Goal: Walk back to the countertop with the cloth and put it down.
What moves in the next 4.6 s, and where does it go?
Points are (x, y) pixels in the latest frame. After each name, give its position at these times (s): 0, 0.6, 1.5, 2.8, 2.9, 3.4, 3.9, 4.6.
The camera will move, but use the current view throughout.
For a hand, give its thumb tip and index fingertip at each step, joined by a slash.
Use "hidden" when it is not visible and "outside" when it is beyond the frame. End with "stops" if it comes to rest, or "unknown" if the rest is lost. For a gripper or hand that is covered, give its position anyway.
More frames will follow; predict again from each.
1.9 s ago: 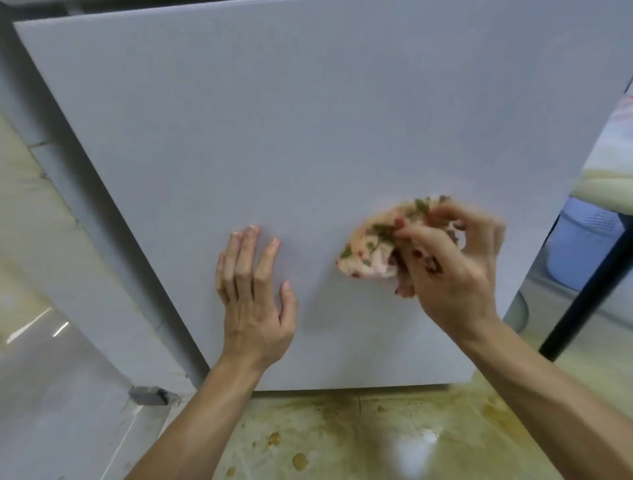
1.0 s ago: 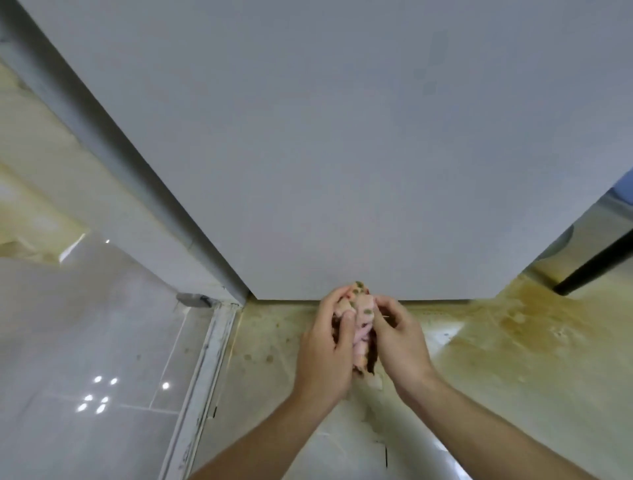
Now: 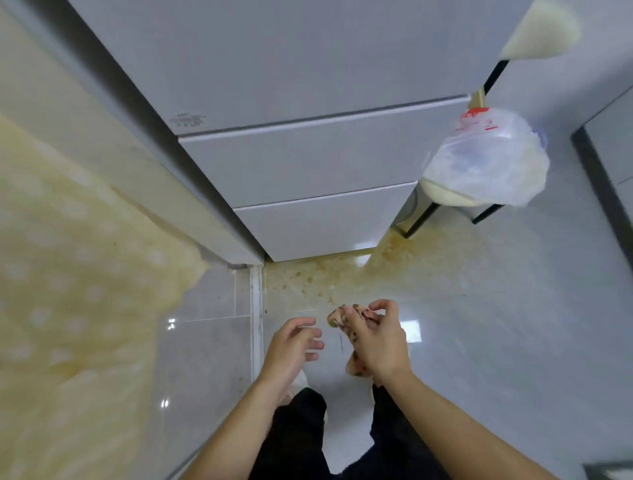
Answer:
pink floral cloth: (354, 335) (435, 389) outside outside outside outside outside outside
left hand: (310, 332)/(316, 324) (351, 328)/(363, 325) (552, 240)/(563, 242) outside outside outside outside outside
right hand: (348, 308)/(365, 309) (446, 362)/(459, 369) outside outside outside outside outside outside

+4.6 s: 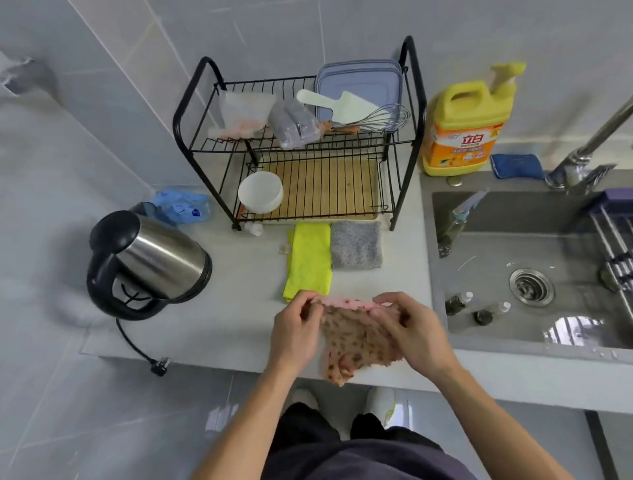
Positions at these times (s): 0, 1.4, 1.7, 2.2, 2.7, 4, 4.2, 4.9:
pink floral cloth: (354, 335) (341, 270) (338, 308) (341, 295) (343, 299) (348, 309) (347, 310) (339, 287)
left hand: (318, 302)/(324, 304) (269, 271)/(271, 269) (277, 320)/(277, 321) (285, 269)/(280, 264) (290, 321)/(280, 318) (318, 291)/(317, 295) (317, 296)/(316, 298) (308, 274)/(314, 264)
right hand: (373, 310)/(374, 306) (430, 272)/(428, 278) (413, 328)/(412, 331) (405, 277)/(416, 273) (397, 322)/(409, 325) (362, 316)/(359, 326) (374, 311)/(373, 319) (368, 291)/(367, 277)

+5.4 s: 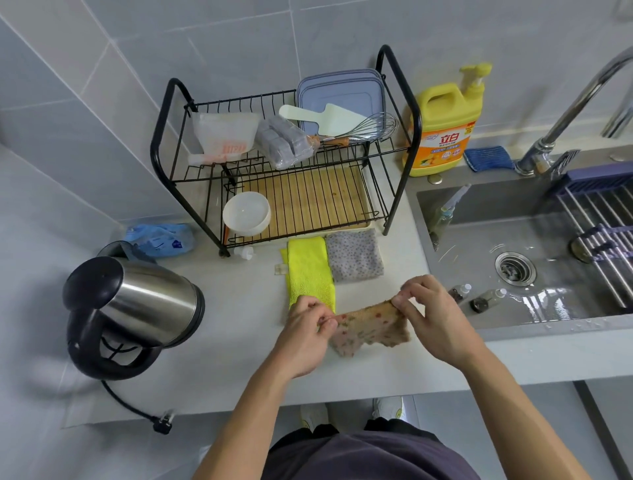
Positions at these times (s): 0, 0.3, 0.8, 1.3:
pink floral cloth: (368, 327) (378, 343) (366, 330) (369, 326)
left hand: (330, 317)/(334, 322) (337, 314)/(340, 321) (346, 340)/(334, 337) (351, 354)/(351, 319)
right hand: (397, 296)/(396, 307) (400, 298)/(400, 317) (398, 338)/(402, 324) (391, 339)/(383, 312)

